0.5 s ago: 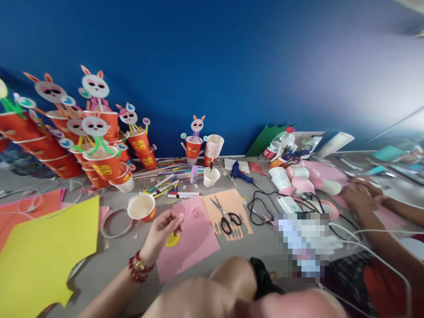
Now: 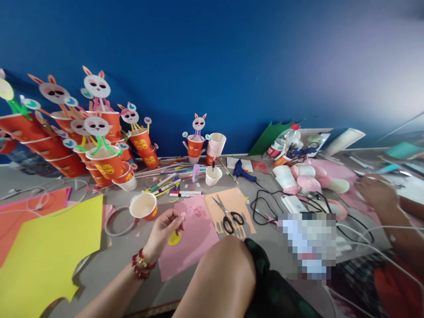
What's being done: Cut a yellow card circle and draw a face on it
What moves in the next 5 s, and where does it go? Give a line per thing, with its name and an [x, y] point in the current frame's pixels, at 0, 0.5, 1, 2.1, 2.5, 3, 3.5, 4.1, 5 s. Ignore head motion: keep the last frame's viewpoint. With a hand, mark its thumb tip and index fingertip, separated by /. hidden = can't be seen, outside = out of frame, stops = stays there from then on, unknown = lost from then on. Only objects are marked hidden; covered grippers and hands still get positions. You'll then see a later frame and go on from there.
small pink paper cutout: [184, 216] [182, 214] [181, 212] [178, 213] hidden hidden hidden [186, 230] [184, 229]
glue stick: [196, 175] [196, 175] [196, 175] [196, 175] [196, 175] [196, 175] [191, 171] [182, 211] [181, 214]
purple glue stick cap: [197, 167] [197, 167] [197, 167] [197, 167] [197, 167] [197, 167] [191, 166] [183, 202] [189, 182]
left hand: [183, 214]/[180, 220] [180, 214]/[177, 218] [182, 212]/[179, 218] [180, 210]/[178, 217] [178, 208]/[176, 216] [179, 211]/[176, 217] [178, 210]/[176, 217] [183, 227]/[183, 233] [180, 226]/[181, 231]

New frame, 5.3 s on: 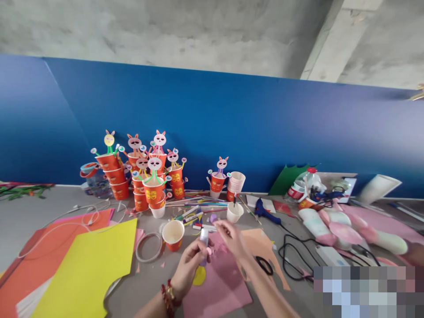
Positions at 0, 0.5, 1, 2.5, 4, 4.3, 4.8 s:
small pink paper cutout: [209, 252] [215, 252] [201, 239] [211, 249] stops
glue stick: [203, 240] [217, 237] [218, 250] [221, 260] [222, 255] stops
left hand: [207, 249]/[207, 256] [215, 250]/[211, 256] [199, 241]/[204, 241] [199, 263]/[215, 248] [202, 263]/[216, 248] stops
right hand: [216, 224]/[213, 226] [219, 238]/[213, 234] [214, 255]/[212, 254] [216, 265]/[215, 262] [218, 260]/[216, 257] stops

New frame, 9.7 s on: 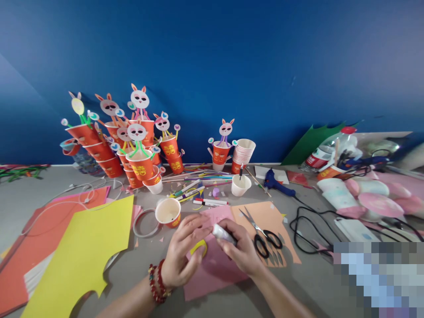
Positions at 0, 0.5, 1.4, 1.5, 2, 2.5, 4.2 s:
left hand: [200, 246]/[214, 231] [200, 246]/[214, 230] [205, 228]/[203, 233] [205, 230]/[204, 234] [206, 231]/[203, 235] [207, 231]/[203, 236] [190, 241]/[192, 246]

